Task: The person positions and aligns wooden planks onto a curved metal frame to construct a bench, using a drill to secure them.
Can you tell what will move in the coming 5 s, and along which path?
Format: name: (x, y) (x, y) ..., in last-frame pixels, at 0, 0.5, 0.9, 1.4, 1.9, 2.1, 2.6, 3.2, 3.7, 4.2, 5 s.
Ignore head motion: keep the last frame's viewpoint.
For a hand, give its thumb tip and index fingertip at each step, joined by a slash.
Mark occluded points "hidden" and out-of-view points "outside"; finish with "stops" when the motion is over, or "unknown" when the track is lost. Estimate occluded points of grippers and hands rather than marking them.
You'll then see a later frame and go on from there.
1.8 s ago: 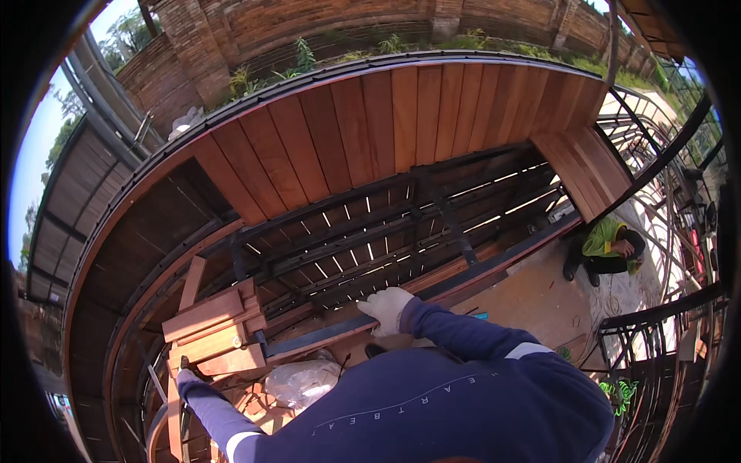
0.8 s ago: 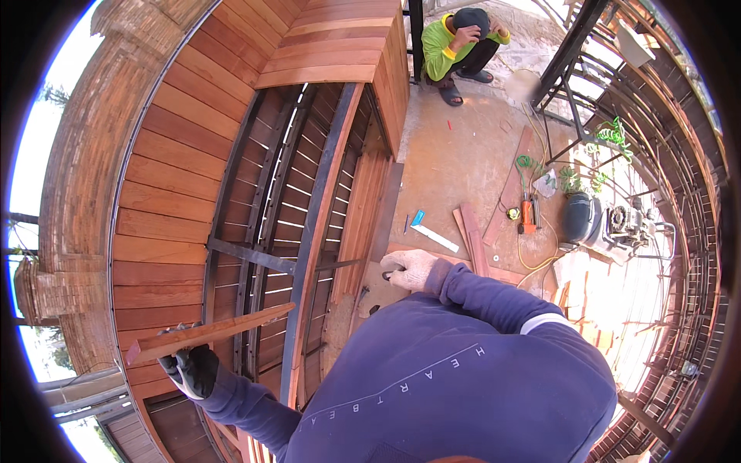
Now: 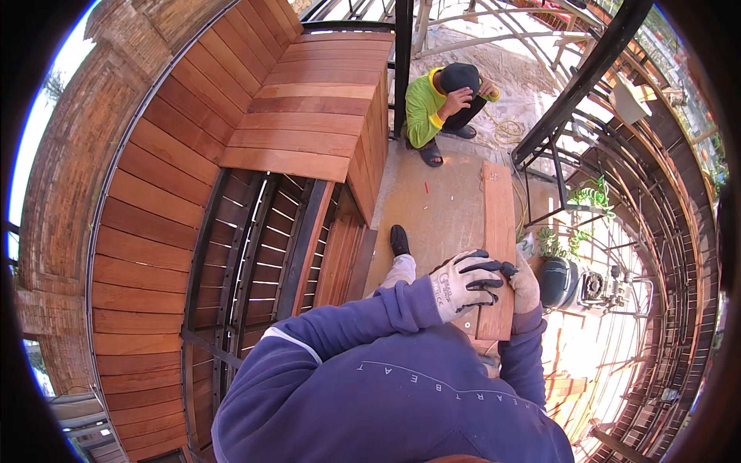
wooden plank with two round metal fittings: (499, 249) (436, 79) (395, 92) (362, 59) (323, 96) (320, 100) (322, 102) (311, 112) (309, 113) (308, 114) (299, 120)
left hand: (472, 299)/(492, 295) (422, 111)/(419, 109) (374, 103)/(382, 113) (299, 141)/(275, 141) (305, 148)/(278, 148) unknown
right hand: (512, 271)/(499, 248) (440, 100)/(441, 84) (418, 77)/(397, 62) (384, 65)/(373, 63) (338, 92)/(318, 80) (335, 97)/(312, 85) (336, 98)/(312, 83) (324, 109)/(299, 95) (321, 111)/(296, 95) (318, 112)/(294, 96) (307, 122)/(284, 110)

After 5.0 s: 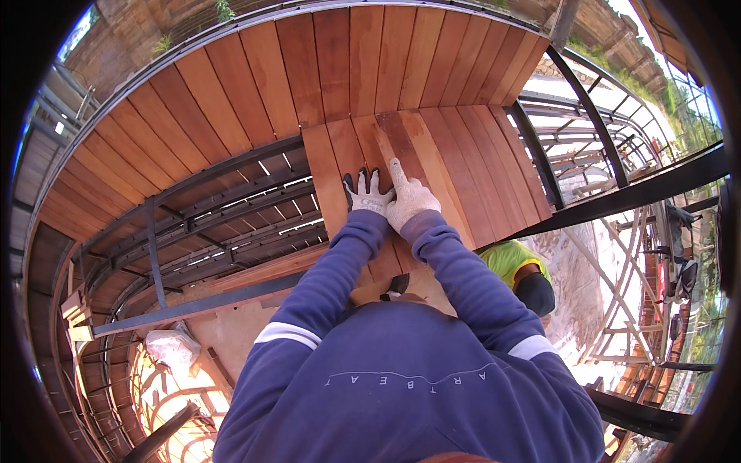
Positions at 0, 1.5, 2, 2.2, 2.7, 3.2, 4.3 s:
wooden plank with two round metal fittings: (397, 189) (379, 187) (384, 188) (385, 190) (411, 179) (406, 183) (407, 185)
left hand: (394, 207)/(392, 186) (388, 210)/(381, 182) (385, 210)/(375, 181) (381, 206)/(377, 178) (383, 204)/(377, 177) (389, 206)/(379, 178) (331, 203)/(321, 193)
right hand: (398, 201)/(400, 163) (386, 183)/(388, 161) (393, 184)/(394, 163) (395, 188)/(397, 164) (412, 178)/(418, 154) (407, 173)/(410, 150) (408, 186)/(409, 162)

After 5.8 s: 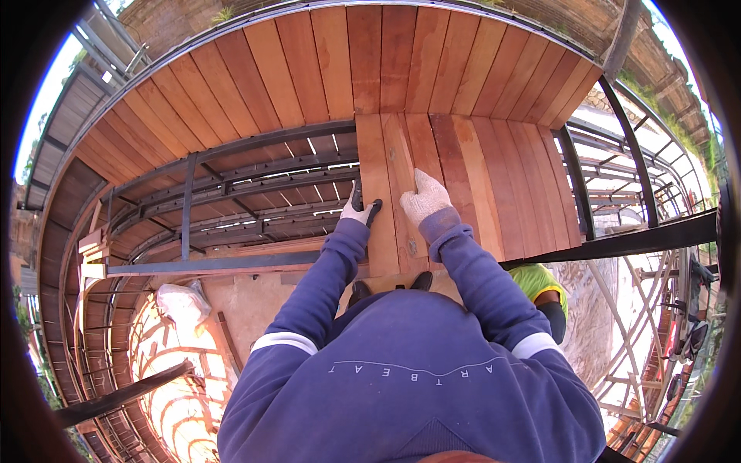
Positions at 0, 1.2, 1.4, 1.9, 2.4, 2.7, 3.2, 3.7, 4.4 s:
wooden plank with two round metal fittings: (402, 191) (401, 194) (417, 194) (474, 246) (451, 222) (433, 197) stops
light orange-brown wooden plank: (375, 192) (375, 192) (375, 193) (339, 196) (340, 190) stops
left hand: (377, 202)/(362, 180) (382, 200)/(368, 178) (376, 198)/(369, 184) (338, 202)/(332, 192) (404, 272)/(401, 277) (408, 257)/(410, 275) (407, 260)/(409, 269) (394, 266)/(398, 282) (395, 190)/(377, 168)
right hand: (412, 192)/(413, 176) (401, 194)/(415, 165) (424, 206)/(439, 174) (475, 266)/(497, 235) (458, 240)/(471, 205) (441, 206)/(450, 173) (435, 198)/(444, 166) (436, 199)/(444, 168) (435, 206)/(442, 173)

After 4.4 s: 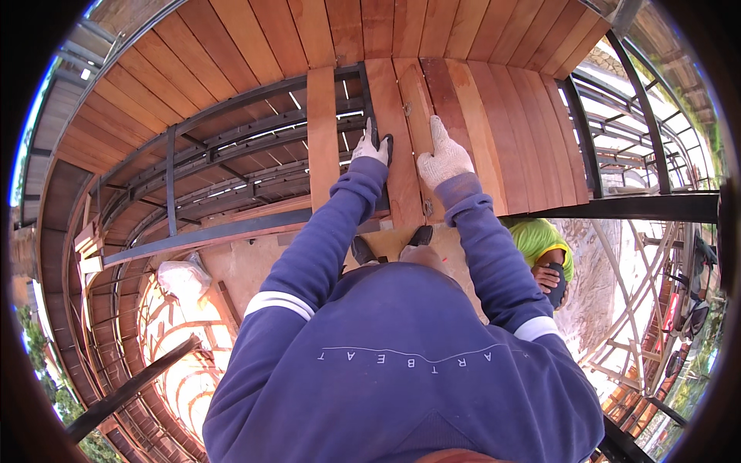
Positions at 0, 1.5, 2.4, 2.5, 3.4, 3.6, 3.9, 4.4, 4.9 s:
wooden plank with two round metal fittings: (421, 141) (472, 149) (451, 146) (451, 145) (409, 126) stops
left hand: (386, 140)/(365, 117) (380, 142)/(365, 123) (392, 150)/(376, 145) (391, 149)/(375, 145) (379, 149)/(360, 125) (443, 135)/(435, 101) (528, 152)/(532, 128) (546, 152)/(554, 131) (547, 153)/(554, 131)
right hand: (429, 155)/(436, 119) (474, 176)/(489, 140) (465, 151)/(458, 122) (464, 150)/(457, 122) (508, 238)/(522, 222) (535, 244)/(543, 234) (560, 221)/(563, 214) (569, 211)/(572, 202) (568, 209)/(567, 200)

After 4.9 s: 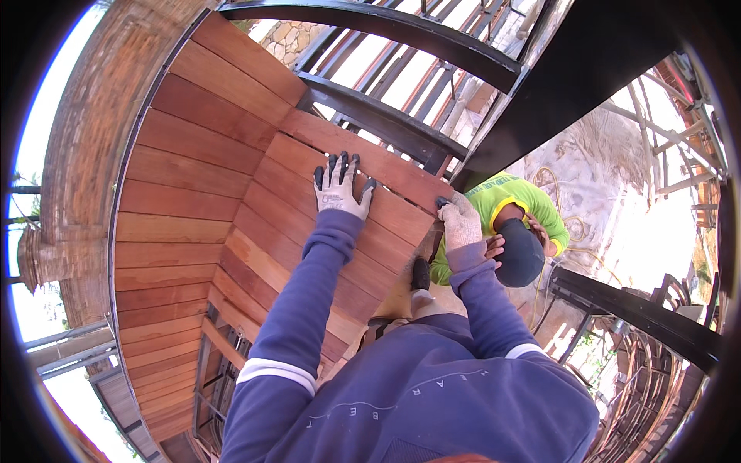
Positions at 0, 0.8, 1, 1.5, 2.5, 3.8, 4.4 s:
right hand: (447, 210)/(443, 192) (452, 210)/(446, 201) (451, 206)/(448, 193) (451, 207)/(447, 193) (425, 249)/(419, 238) (428, 245)/(424, 245) (430, 244)/(427, 243)

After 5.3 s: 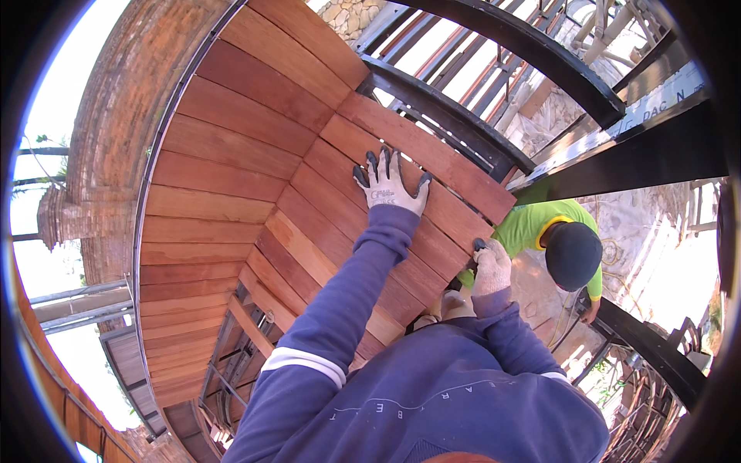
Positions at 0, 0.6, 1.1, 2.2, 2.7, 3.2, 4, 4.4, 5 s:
right hand: (480, 252)/(476, 249) (479, 246)/(480, 252) (482, 245)/(480, 249) (481, 243)/(485, 250) (490, 233)/(483, 241) (486, 251)/(480, 247) (484, 250)/(477, 246) stops

